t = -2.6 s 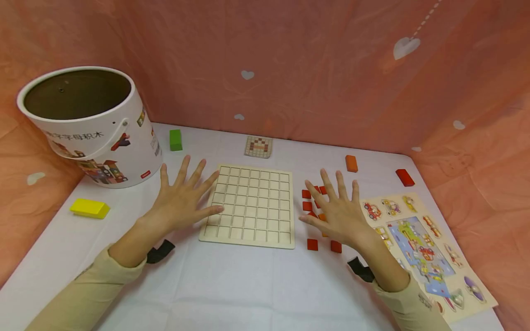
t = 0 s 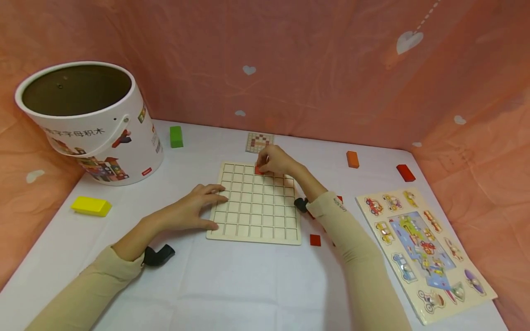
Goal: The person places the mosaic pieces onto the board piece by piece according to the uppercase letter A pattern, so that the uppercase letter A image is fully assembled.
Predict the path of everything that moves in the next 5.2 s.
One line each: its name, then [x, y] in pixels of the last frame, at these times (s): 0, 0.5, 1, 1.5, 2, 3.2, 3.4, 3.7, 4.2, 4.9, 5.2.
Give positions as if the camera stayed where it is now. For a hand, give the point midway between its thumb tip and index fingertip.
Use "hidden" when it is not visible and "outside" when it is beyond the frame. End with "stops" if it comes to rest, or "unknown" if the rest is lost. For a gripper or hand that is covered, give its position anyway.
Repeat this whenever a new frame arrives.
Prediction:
red square mosaic tile: [317, 186] [317, 186] [318, 186] [311, 175] [260, 165] [249, 178] stops
right hand: [254, 169] [294, 176] [312, 186] [303, 180] [252, 166] [253, 168] [281, 171] [325, 189] [331, 198] stops

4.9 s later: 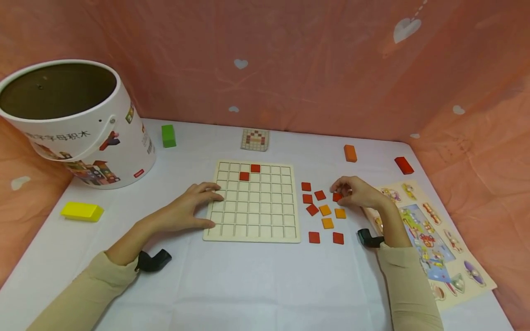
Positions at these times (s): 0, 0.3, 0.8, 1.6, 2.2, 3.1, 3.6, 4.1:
red square mosaic tile: [337, 197] [337, 197] [290, 176] [265, 177] stops
right hand: [332, 198] [331, 197] [289, 177] [261, 176] [280, 173] [285, 186] [306, 185] [304, 188]

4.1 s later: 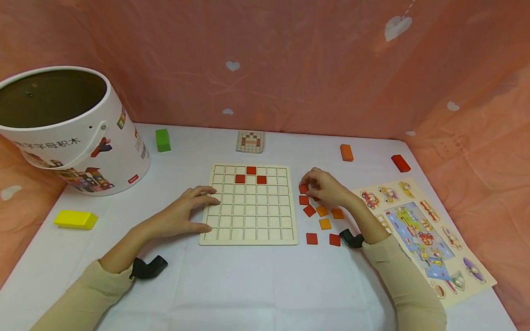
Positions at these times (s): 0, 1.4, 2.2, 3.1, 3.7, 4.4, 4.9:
red square mosaic tile: [303, 188] [228, 187] stops
red square mosaic tile: [316, 196] [316, 196] hidden [318, 197] [320, 195] [262, 182] [232, 196]
right hand: [300, 189] [224, 185] [279, 177] [312, 198] [314, 198] [254, 182] [226, 193]

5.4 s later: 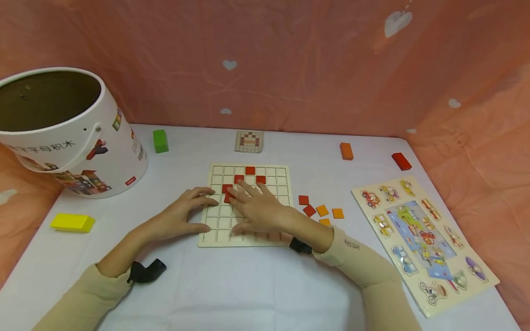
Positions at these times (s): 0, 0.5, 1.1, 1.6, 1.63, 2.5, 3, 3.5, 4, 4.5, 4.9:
red square mosaic tile: [303, 200] [303, 200] [303, 200] [305, 197] [305, 197] [232, 206] [233, 210] [226, 211] stops
right hand: [225, 213] [228, 211] [298, 195] [299, 201] [298, 200] [227, 206] [235, 215] [228, 233] [262, 212] [303, 213] [301, 206]

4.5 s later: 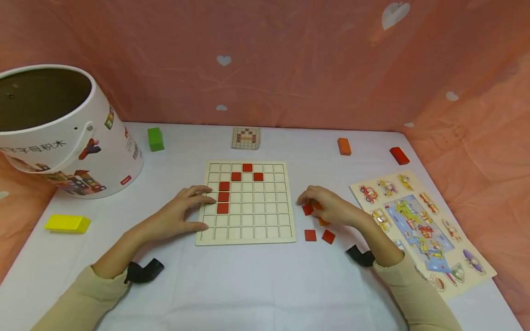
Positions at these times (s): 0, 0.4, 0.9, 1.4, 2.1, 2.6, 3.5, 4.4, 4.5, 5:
red square mosaic tile: [307, 210] [306, 200] [273, 184] stops
red square mosaic tile: [311, 235] [311, 235] [311, 235] [311, 235] [311, 235] [310, 232] [271, 195] stops
right hand: [301, 210] [299, 203] [270, 183] [266, 184] [294, 225] [297, 229] [266, 193] [310, 231] [316, 235] [322, 243]

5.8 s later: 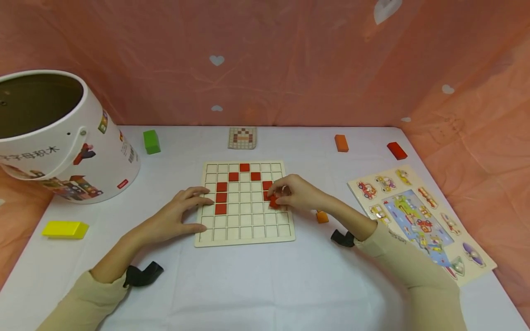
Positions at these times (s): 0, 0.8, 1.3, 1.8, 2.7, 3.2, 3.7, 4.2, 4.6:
orange square mosaic tile: [334, 206] [334, 206] [334, 206] [333, 209] [278, 185] [235, 194] stops
right hand: [270, 202] [284, 197] [326, 205] [325, 209] [273, 184] [229, 193] [229, 194] [257, 191] [306, 207]

